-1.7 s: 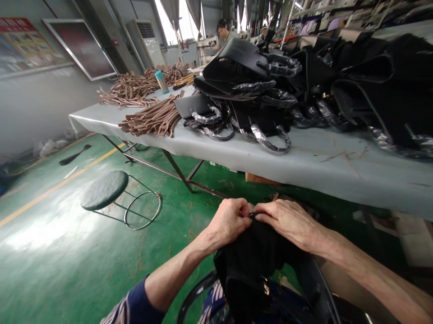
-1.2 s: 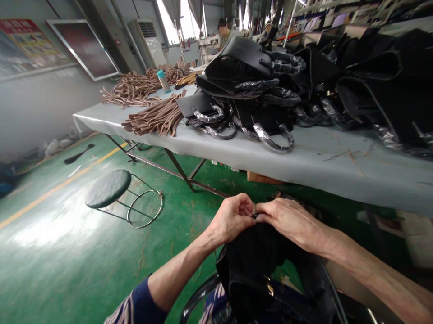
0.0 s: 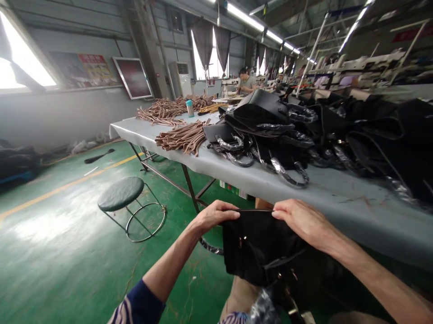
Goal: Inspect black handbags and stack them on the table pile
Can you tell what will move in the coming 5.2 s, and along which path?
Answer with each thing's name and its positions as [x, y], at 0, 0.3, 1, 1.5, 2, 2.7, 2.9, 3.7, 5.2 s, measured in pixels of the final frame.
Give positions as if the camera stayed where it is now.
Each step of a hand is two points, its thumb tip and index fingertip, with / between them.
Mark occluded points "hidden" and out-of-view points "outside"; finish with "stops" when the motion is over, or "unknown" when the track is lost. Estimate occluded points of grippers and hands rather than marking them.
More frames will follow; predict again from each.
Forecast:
black handbag with plastic-wrapped handles: [265, 252] [267, 269] [273, 285] [275, 292] [276, 293] [275, 297] [279, 296] [273, 301] [275, 288]
left hand: [240, 216]/[244, 216] [242, 238]/[247, 236] [249, 243]/[247, 255] [253, 247]/[252, 259] [255, 249]/[254, 261] [252, 252]/[250, 264] [247, 251]/[247, 260] [258, 251]/[249, 266] [271, 229]/[264, 238]
right hand: [276, 211]/[284, 223] [277, 228]/[288, 241] [279, 242]/[289, 257] [281, 246]/[289, 261] [268, 246]/[268, 259] [276, 254]/[287, 269] [279, 252]/[291, 268] [255, 250]/[253, 258] [287, 243]/[285, 231]

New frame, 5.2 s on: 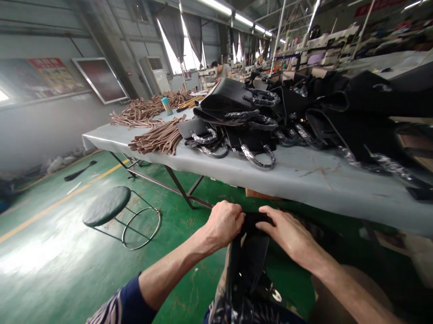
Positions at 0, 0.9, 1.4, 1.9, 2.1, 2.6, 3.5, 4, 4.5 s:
black handbag with plastic-wrapped handles: [249, 263] [244, 223] [246, 256] [239, 263] [237, 262] [234, 272] [248, 276] [251, 268] [254, 268]
left hand: [243, 212]/[238, 222] [298, 268]/[291, 264] [237, 237]/[229, 198] [219, 244]/[223, 220] [219, 241]/[222, 219] [215, 243]/[218, 219] [194, 243]/[211, 234] [210, 242]/[234, 224] [243, 240]/[250, 229]

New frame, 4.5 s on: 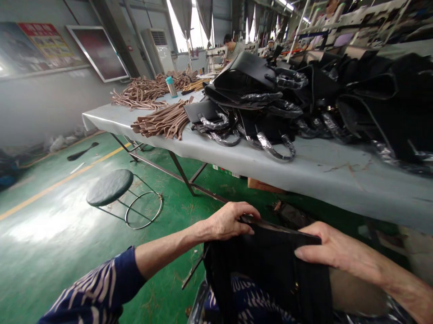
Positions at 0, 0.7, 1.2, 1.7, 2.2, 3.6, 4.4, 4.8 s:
black handbag with plastic-wrapped handles: [267, 265] [269, 269] [271, 268] [272, 267] [275, 269] [257, 266] stops
left hand: [255, 235]/[263, 225] [254, 228]/[253, 228] [255, 226]/[252, 226] [256, 227]/[250, 225] [260, 229]/[254, 227] [232, 228]/[237, 225] [235, 223]/[231, 227] [236, 226]/[231, 228]
right hand: [299, 257]/[296, 262] [301, 259]/[301, 266] [299, 256]/[302, 267] [295, 248]/[293, 249] [281, 231]/[283, 239] [265, 224]/[270, 233] [265, 224]/[271, 229] [256, 221]/[255, 225]

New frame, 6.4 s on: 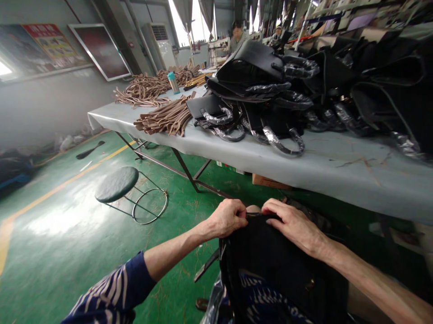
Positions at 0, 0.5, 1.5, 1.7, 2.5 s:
left hand: [246, 222]/[242, 225] [251, 232]/[246, 231] [244, 219]/[242, 221] stops
right hand: [271, 218]/[264, 218] [269, 220]/[258, 221] [265, 214]/[268, 222] [264, 214]/[268, 221] [260, 219]/[264, 218]

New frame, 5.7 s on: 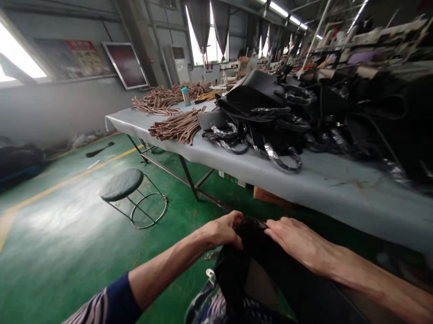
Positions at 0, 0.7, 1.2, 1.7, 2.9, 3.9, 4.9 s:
black handbag with plastic-wrapped handles: [277, 270] [272, 266] [271, 266] [272, 267] [262, 266] [268, 270] [269, 281]
left hand: [246, 251]/[250, 219] [255, 228]/[258, 223] [256, 225]/[256, 220] [255, 229]/[257, 221] [221, 234]/[234, 227] [240, 231]/[247, 232] [249, 252]/[251, 254]
right hand: [267, 228]/[271, 239] [269, 226]/[273, 238] [263, 222]/[266, 229] [259, 220]/[258, 222] [278, 234]/[280, 242] unknown

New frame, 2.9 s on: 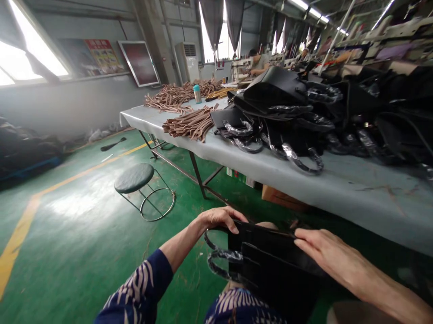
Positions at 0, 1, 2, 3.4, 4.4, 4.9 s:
black handbag with plastic-wrapped handles: [277, 268] [285, 272] [284, 284] [279, 273] stops
left hand: [234, 232]/[247, 226] [254, 231]/[261, 232] [263, 252]/[265, 255] [253, 240]/[254, 234] [250, 232]/[251, 227] [251, 229]/[258, 229]

